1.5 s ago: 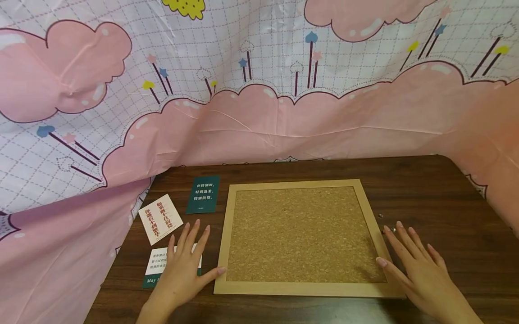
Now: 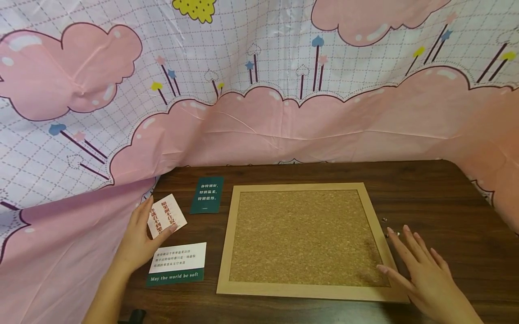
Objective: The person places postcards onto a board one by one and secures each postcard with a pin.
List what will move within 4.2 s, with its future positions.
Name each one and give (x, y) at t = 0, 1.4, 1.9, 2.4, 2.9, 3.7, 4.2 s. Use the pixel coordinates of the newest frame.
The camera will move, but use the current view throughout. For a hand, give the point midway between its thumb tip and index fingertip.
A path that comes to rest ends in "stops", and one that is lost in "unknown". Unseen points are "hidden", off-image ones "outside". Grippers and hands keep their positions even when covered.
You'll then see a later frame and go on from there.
left hand: (169, 211) (164, 220) (167, 221) (168, 219) (168, 217) stops
right hand: (385, 246) (376, 260) (376, 261) (375, 261) (372, 263) stops

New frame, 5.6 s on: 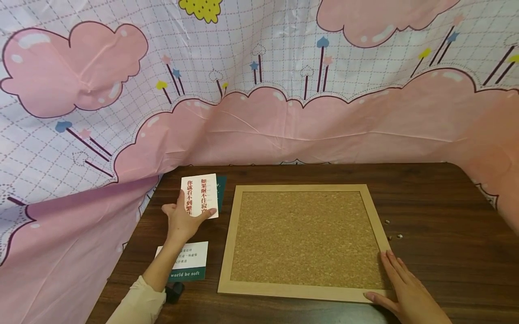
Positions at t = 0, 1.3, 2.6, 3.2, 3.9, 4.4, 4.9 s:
white postcard with red Chinese text: (200, 197) (240, 204) (253, 216) (256, 215) stops
left hand: (201, 199) (240, 204) (255, 215) (259, 214) stops

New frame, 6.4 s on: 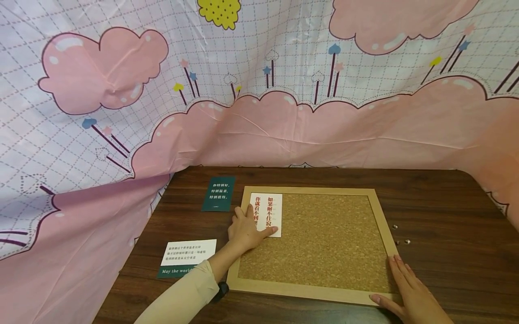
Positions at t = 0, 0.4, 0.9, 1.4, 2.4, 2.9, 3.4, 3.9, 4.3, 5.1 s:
left hand: (266, 214) (265, 213) (263, 211) (263, 220) (263, 229) stops
right hand: (383, 272) (383, 272) (383, 271) (383, 272) (383, 272) (382, 272) (381, 272) (391, 265) (409, 247) (421, 238)

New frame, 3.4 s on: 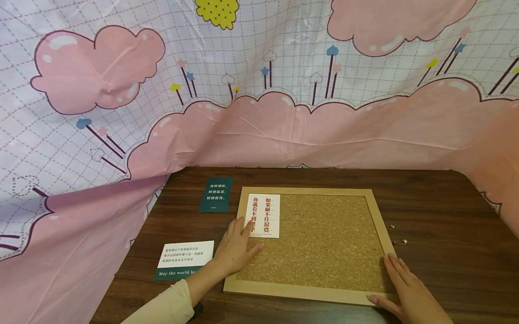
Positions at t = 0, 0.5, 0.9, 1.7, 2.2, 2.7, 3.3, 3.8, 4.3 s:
right hand: (379, 272) (388, 266) (405, 248) (417, 238) (410, 238) (406, 235) stops

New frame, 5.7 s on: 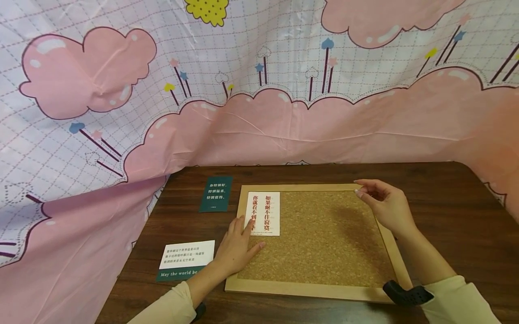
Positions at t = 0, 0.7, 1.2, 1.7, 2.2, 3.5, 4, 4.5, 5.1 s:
small metal thumbtack: (357, 189) (326, 183) (314, 182) (306, 189) (299, 190) (276, 196) stops
right hand: (358, 187) (328, 180) (314, 179) (308, 186) (301, 186) (279, 191) stops

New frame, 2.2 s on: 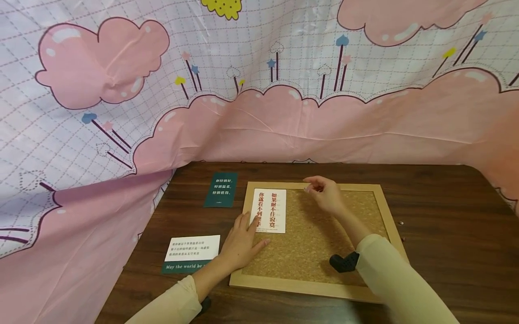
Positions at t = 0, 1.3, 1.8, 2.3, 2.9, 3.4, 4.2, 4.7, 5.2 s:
small metal thumbtack: (306, 188) (283, 193) stops
right hand: (308, 185) (286, 189) (286, 190) stops

